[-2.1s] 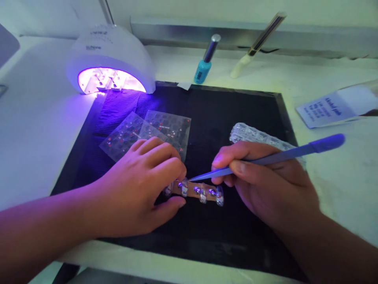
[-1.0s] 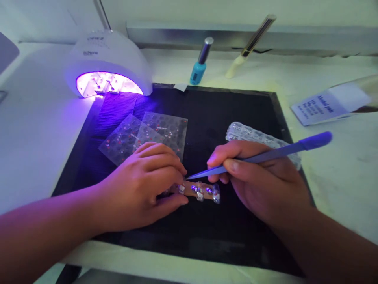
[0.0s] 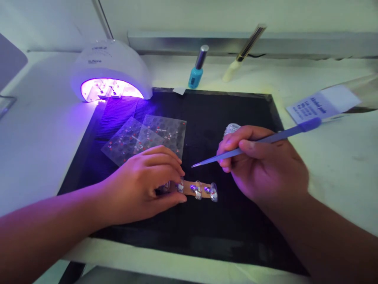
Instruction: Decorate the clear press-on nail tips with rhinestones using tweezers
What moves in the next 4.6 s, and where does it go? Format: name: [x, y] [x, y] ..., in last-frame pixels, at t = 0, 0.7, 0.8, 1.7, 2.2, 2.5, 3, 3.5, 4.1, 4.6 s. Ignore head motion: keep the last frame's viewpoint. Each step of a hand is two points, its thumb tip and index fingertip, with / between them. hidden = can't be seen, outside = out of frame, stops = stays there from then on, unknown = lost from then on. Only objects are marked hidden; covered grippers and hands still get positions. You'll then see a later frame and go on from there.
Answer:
blue tweezers: [258, 144] [256, 143] [252, 143] [216, 150] [217, 152] [252, 170] hidden hidden hidden hidden
clear nail sticker sheet with red and white decals: [162, 138] [162, 138] [162, 138] [167, 140] [169, 141] [161, 163] [161, 204] [159, 199] [159, 226] [159, 212]
left hand: [220, 195]/[217, 191] [207, 182]/[203, 169] [188, 145]/[186, 139] [201, 158]/[208, 130] [203, 154]/[213, 129] [199, 161]/[195, 97] [191, 178]/[203, 160] [191, 180]/[199, 167] [200, 223]/[213, 197] [202, 213]/[218, 187]
right hand: [263, 140]/[265, 149] [268, 139]/[267, 145] [269, 139]/[268, 145] [251, 145]/[241, 152] [249, 151]/[238, 156] [307, 172]/[278, 175] unknown

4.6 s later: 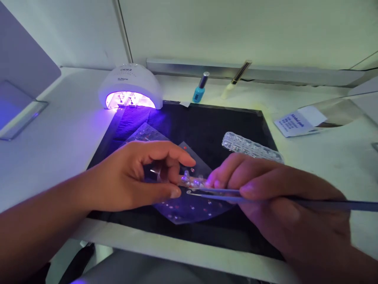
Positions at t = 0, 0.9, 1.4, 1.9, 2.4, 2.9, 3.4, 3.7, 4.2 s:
blue tweezers: [283, 203] [316, 179] [318, 178] [319, 180] [320, 183] [318, 183] [317, 186] [319, 186] [325, 192]
clear nail sticker sheet with red and white decals: [186, 185] [195, 148] [192, 147] [196, 151] [194, 149] [192, 151] [193, 150] [195, 144] [196, 140]
left hand: [215, 193]/[228, 172] [207, 164]/[214, 119] [210, 168]/[219, 133] [212, 175]/[223, 135] [206, 166]/[217, 136] [205, 162]/[216, 137] [202, 158]/[212, 136] [202, 151]/[211, 128] [221, 177]/[228, 157]
right hand: [300, 201]/[277, 198] [335, 168]/[313, 166] [343, 160]/[323, 160] unknown

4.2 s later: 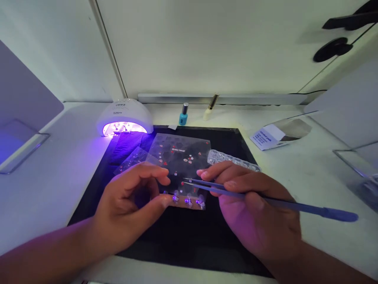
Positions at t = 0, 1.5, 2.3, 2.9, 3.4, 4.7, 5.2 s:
blue tweezers: [266, 200] [262, 204] [263, 195] [262, 217] [261, 225] hidden hidden
clear nail sticker sheet with red and white decals: [177, 167] [176, 172] [179, 169] [180, 175] stops
left hand: [203, 196]/[204, 178] [203, 199]/[207, 182] [205, 199]/[211, 187] [208, 204]/[209, 187] [206, 201]/[209, 194] [207, 198]/[214, 190] [204, 195]/[210, 189]
right hand: [279, 194]/[260, 191] [282, 199]/[260, 195] [294, 189]/[273, 193] [274, 216]/[251, 211] [262, 219]/[247, 218] unknown

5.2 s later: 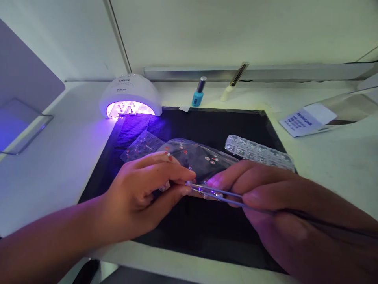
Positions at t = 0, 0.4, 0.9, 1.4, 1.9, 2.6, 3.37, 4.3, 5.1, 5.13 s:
blue tweezers: hidden hidden [287, 216] [287, 216] [287, 213] [288, 206] [261, 161] [242, 155] stops
clear nail sticker sheet with red and white decals: [192, 164] [191, 165] [191, 167] [191, 166] [192, 165] [193, 163] [156, 145] [168, 140] stops
left hand: [220, 186]/[228, 180] [221, 187]/[229, 183] [222, 189]/[230, 188] [222, 189]/[231, 188] [222, 192]/[231, 188] [216, 190]/[234, 184] [191, 151]/[195, 137] [210, 185]/[222, 190] [223, 196]/[222, 188] [223, 196]/[222, 189]

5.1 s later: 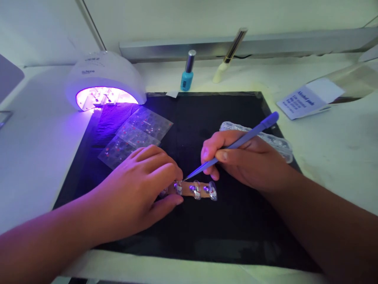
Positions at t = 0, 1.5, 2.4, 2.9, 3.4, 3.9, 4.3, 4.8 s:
blue tweezers: [233, 147] [232, 145] [232, 143] [236, 137] [243, 129] [245, 126] stops
left hand: [213, 195]/[212, 187] [211, 193]/[216, 191] [213, 192]/[217, 192] [212, 192]/[213, 192] [211, 193]/[218, 193] [211, 194]/[220, 189] [212, 196]/[223, 186] [208, 188]/[222, 180]
right hand: [244, 157]/[240, 161] [240, 156]/[240, 160] [237, 156]/[238, 160] [244, 149]/[248, 153] [255, 136]/[259, 144] [260, 132]/[263, 138] [262, 128]/[266, 137] [265, 128]/[267, 135]

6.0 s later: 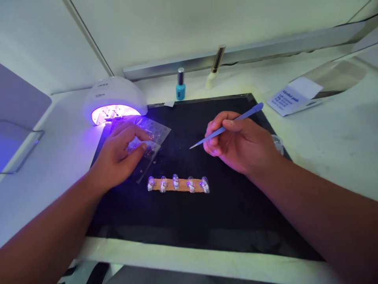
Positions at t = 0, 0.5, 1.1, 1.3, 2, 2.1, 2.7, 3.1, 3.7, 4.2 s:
blue tweezers: [227, 126] [220, 134] [217, 137] [218, 138] [239, 141] [245, 145] [257, 172] [251, 172] [250, 167] [246, 167]
clear nail sticker sheet with red and white decals: [145, 145] [145, 145] [144, 150] [146, 147] [145, 135] [144, 136] [159, 153] [158, 154] [156, 156] [155, 156]
left hand: [178, 147]/[181, 145] [161, 139]/[165, 128] [191, 149]/[184, 123] [190, 150]/[185, 119] [171, 131]/[168, 129] [173, 135]/[169, 135] [194, 167]/[188, 165] [185, 164]/[183, 145] [175, 163]/[179, 139] [178, 161]/[183, 145]
right hand: [249, 124]/[251, 130] [251, 121]/[247, 129] [247, 127]/[244, 134] [247, 126]/[245, 135] [284, 120]/[271, 131] [301, 120]/[282, 135] [293, 168]/[266, 171] [281, 164]/[258, 170] [273, 154]/[252, 161] [270, 158]/[248, 166]

